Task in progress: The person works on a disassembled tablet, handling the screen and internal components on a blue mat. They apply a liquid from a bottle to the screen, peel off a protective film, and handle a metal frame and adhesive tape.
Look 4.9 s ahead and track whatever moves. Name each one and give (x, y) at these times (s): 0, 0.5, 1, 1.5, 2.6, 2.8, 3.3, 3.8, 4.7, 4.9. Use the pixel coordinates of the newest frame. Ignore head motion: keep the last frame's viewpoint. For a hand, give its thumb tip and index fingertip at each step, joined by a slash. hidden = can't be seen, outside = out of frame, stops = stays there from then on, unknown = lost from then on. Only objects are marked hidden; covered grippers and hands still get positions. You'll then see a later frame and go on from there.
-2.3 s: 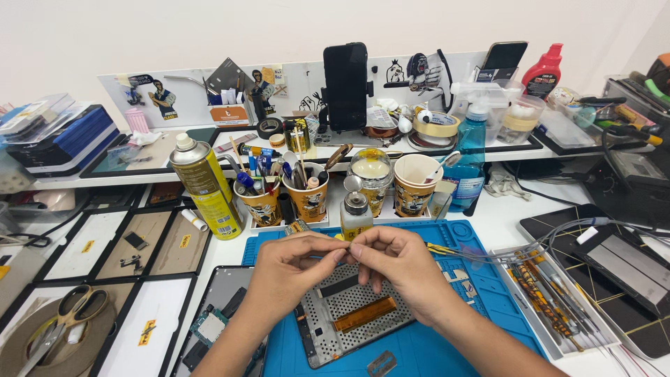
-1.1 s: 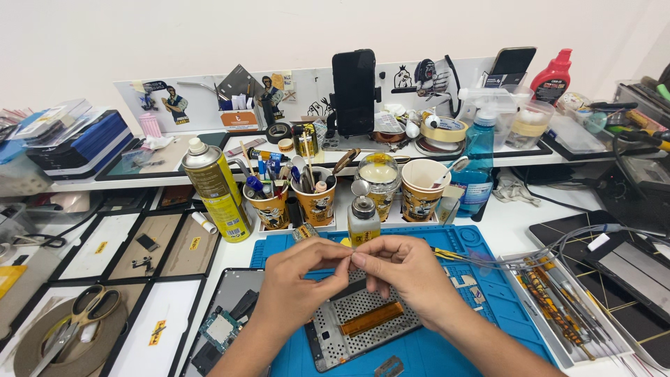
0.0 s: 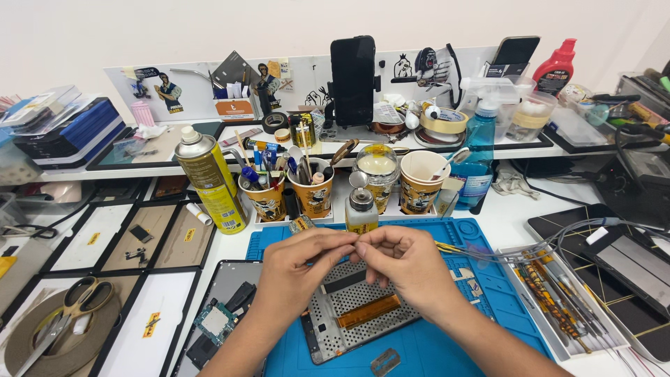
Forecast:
thin metal razor blade: (385, 362) (385, 362) (385, 362) (385, 362) (385, 362) (385, 362) (381, 365) (380, 360) (392, 232) (391, 233)
left hand: (348, 252)/(355, 240) (347, 244)/(351, 240) (265, 272)/(258, 281) (220, 288)/(223, 280) (334, 243)/(336, 235) (320, 260)/(316, 260) (318, 255)/(320, 252) (349, 298)/(331, 265) (349, 271)/(348, 255) (350, 275)/(352, 261)
right hand: (357, 248)/(351, 250) (356, 244)/(350, 248) (359, 242)/(356, 251) (363, 239)/(360, 235) (356, 240)/(339, 248) (373, 340)/(370, 325) (384, 373)/(381, 354) (386, 368)/(389, 350) (406, 206)/(401, 205) (406, 206)/(402, 206)

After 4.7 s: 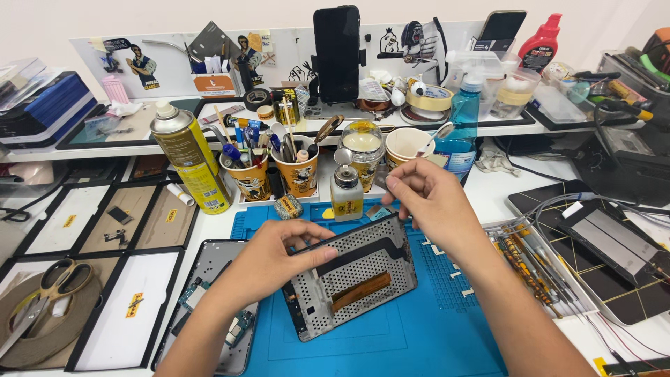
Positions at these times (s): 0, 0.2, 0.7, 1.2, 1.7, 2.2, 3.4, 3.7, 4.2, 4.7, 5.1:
tablet screen assembly with perforated metal back: (350, 278) (350, 279) (356, 270) (374, 281) (353, 275) (350, 288) (358, 330) (360, 328) (349, 318) stops
thin metal razor blade: (378, 208) (376, 210) (375, 213) (360, 239) (359, 198) (353, 208) (368, 176) (349, 167) (364, 178) (357, 266) (358, 267)
left hand: (334, 248)/(334, 233) (336, 252)/(338, 239) (336, 269)/(341, 255) (338, 281)/(350, 267) (199, 166)/(259, 162) (321, 239)/(328, 263) (349, 282)/(347, 279) (337, 274)/(346, 276) (330, 265)/(333, 262) (331, 265)/(333, 266) (330, 265)/(333, 269)
right hand: (391, 183)/(387, 183) (392, 183)/(388, 183) (385, 200)/(376, 215) (359, 234)/(366, 246) (370, 200)/(368, 199) (362, 208)/(362, 206) (373, 178)/(374, 178) (354, 165)/(359, 165) (375, 178)/(371, 175) (366, 267)/(364, 267) (367, 266)/(364, 269)

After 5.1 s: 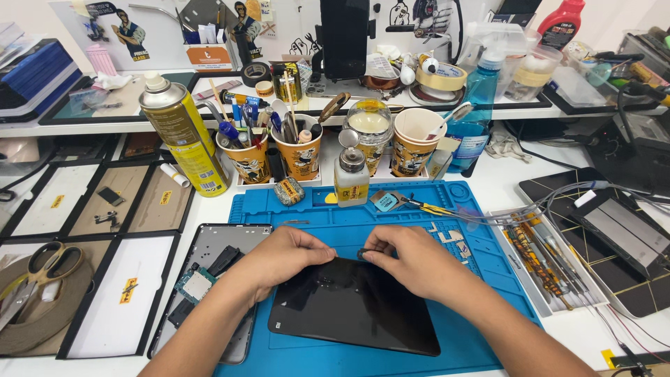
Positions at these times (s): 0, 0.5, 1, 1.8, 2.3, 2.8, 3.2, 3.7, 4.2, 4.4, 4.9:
thin metal razor blade: (363, 254) (362, 255) (362, 256) (349, 254) (352, 256) (374, 261) (364, 260) (342, 255) (335, 255) (333, 253) (328, 251)
left hand: (333, 251)/(336, 255) (333, 253)/(337, 255) (333, 253)/(337, 256) (333, 254)/(337, 256) (335, 254)/(339, 258) (335, 254)/(339, 258) (339, 238)/(341, 262) (304, 197)/(328, 230) (303, 197)/(328, 227) stops
right hand: (373, 254)/(369, 256) (372, 253)/(368, 255) (372, 259)/(369, 260) (357, 257)/(357, 259) (361, 259)/(360, 263) (385, 261)/(387, 269) (366, 263)/(377, 268) (345, 258)/(351, 263) (337, 256)/(344, 260) (335, 256)/(340, 259) (329, 254)/(332, 257)

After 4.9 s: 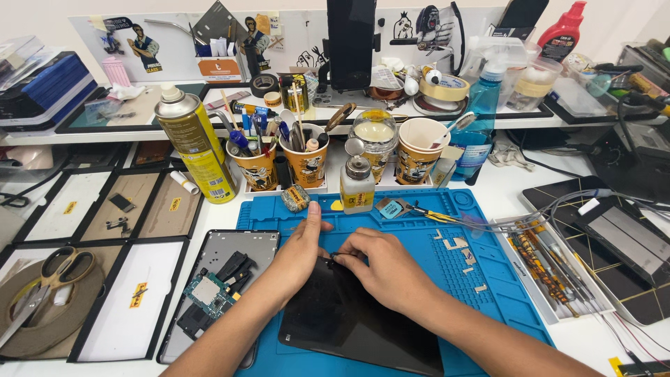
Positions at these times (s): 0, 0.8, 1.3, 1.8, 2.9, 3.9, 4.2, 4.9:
tablet screen assembly with perforated metal back: (360, 317) (368, 315) (371, 317) (369, 319) (350, 307) (355, 303) (358, 295) (351, 286)
thin metal razor blade: (335, 257) (349, 252) (353, 250) (346, 261) (381, 258) (384, 248) (380, 240) (364, 241)
left hand: (311, 202)/(335, 230) (329, 213)/(335, 211) (339, 218)/(345, 207) (336, 236)/(337, 224) (327, 228)/(325, 229) (343, 244)/(339, 243) (336, 235)/(335, 241) (355, 338)/(353, 305)
right hand: (336, 259)/(339, 263) (357, 252)/(356, 257) (353, 253)/(361, 261) (352, 262)/(363, 267) (387, 258)/(391, 266) (383, 252)/(387, 258) (380, 242)/(380, 249) (362, 239)/(368, 253)

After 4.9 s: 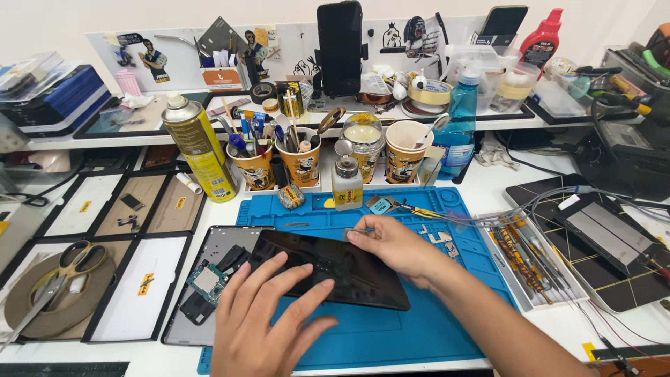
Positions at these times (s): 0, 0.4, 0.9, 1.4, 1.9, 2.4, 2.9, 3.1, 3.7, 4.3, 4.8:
tablet screen assembly with perforated metal back: (333, 271) (354, 290) (350, 303) stops
thin metal razor blade: (349, 234) (368, 249) (363, 203) (345, 155) (394, 249) (389, 261) (388, 262) (387, 262) (386, 263) (381, 262) (368, 262)
left hand: (334, 316)/(330, 285) (344, 318)/(349, 295) (352, 331)/(349, 311) (349, 337)/(348, 317) (344, 339)/(351, 319) (340, 327)/(349, 317) (344, 329)/(350, 317) (345, 328)/(350, 316) (346, 333)/(345, 318) (344, 339)/(343, 323) (343, 342)/(345, 325)
right hand: (347, 232)/(353, 245) (365, 249)/(371, 255) (372, 207)/(363, 201) (349, 154)/(352, 155) (397, 251)/(396, 253) (393, 262)/(394, 265) (392, 263)/(395, 266) (392, 263)/(394, 265) (391, 264)/(392, 266) (384, 265)/(387, 267) (370, 264)/(372, 265)

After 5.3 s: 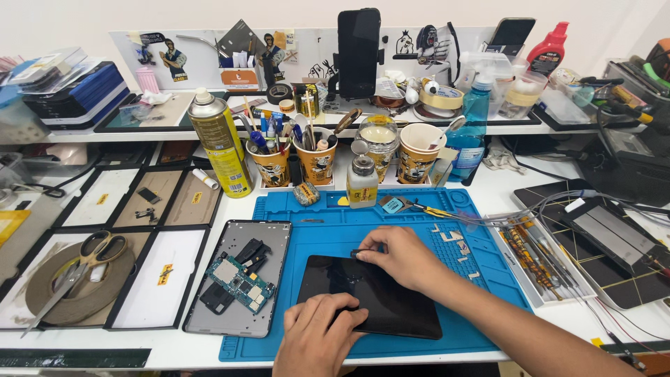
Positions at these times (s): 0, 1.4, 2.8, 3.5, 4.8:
thin metal razor blade: (355, 253) (320, 251) (321, 251) (339, 253) (393, 259)
left hand: (360, 334)/(362, 316) (363, 326)/(362, 322) (380, 336)/(375, 306) stops
right hand: (358, 256)/(361, 257) (321, 252)/(324, 254) (324, 254)/(330, 253) (342, 257)/(349, 257) (397, 264)/(403, 262)

